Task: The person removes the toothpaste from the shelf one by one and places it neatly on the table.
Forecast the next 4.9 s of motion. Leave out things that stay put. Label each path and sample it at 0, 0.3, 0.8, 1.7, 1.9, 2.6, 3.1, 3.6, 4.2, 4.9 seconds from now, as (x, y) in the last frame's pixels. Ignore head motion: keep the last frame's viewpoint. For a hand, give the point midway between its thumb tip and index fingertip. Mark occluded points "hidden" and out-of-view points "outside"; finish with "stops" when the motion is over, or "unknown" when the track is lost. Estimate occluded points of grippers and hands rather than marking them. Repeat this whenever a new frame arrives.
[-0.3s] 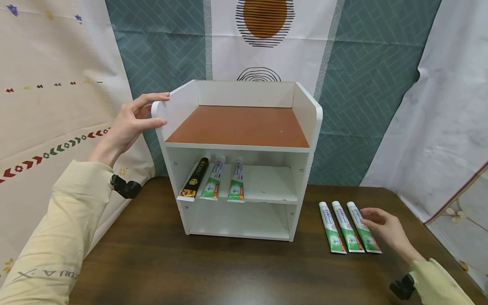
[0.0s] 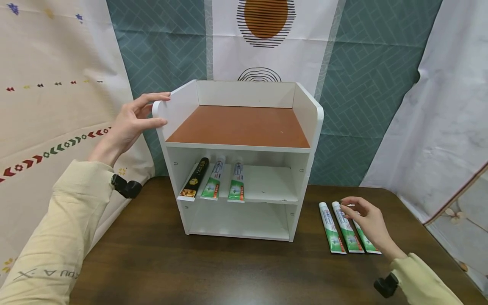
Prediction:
green and white toothpaste tube: (237, 181) (237, 181) (237, 181) (237, 181) (237, 181) (234, 181) (237, 184) (251, 190) (262, 207) (297, 218)
right hand: (341, 206) (328, 203) (299, 211) (242, 193) (235, 192) (228, 190) (231, 193) (251, 199) (272, 218) (314, 227)

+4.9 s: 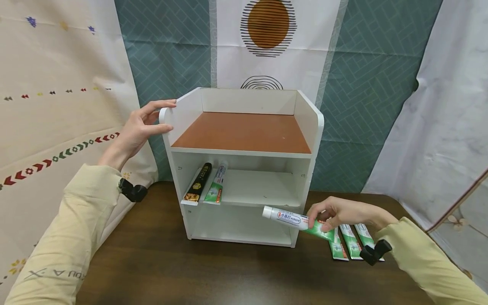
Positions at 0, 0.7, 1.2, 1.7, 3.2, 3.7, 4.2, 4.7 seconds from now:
green and white toothpaste tube: (299, 222) (347, 226) (362, 227) (366, 225) (380, 231) (382, 231) (382, 232) (378, 230)
right hand: (315, 230) (363, 233) (371, 235) (370, 234) (378, 243) (381, 244) (381, 244) (380, 234)

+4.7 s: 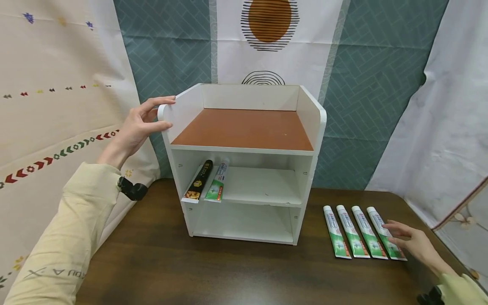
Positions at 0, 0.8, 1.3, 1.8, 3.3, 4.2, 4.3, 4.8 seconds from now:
green and white toothpaste tube: (217, 182) (217, 182) (217, 182) (217, 182) (217, 182) (214, 182) (216, 183) (227, 191)
right hand: (383, 233) (342, 202) (313, 200) (281, 202) (213, 189) (208, 188) (209, 188) (222, 196)

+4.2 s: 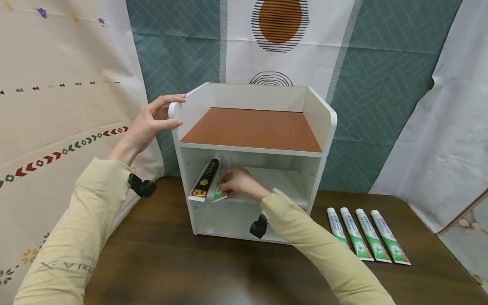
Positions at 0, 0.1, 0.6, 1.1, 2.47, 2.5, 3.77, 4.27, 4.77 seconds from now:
green and white toothpaste tube: (222, 181) (223, 182) (235, 190) (251, 199) (332, 224) (333, 224) (376, 225) (380, 222) (391, 228)
right hand: (215, 187) (217, 187) (230, 195) (252, 207) (345, 230) (347, 230) (387, 232) (383, 230) (391, 235)

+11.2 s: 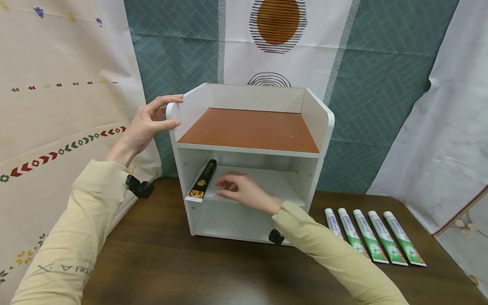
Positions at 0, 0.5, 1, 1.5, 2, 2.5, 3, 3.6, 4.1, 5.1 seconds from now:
black toothpaste tube: (203, 180) (203, 180) (203, 179) (201, 179) (205, 185) (219, 191) (238, 203) (260, 223) (291, 227) (347, 229)
right hand: (214, 191) (198, 187) (194, 187) (193, 187) (197, 193) (215, 198) (241, 210) (273, 230) (305, 233) (364, 231)

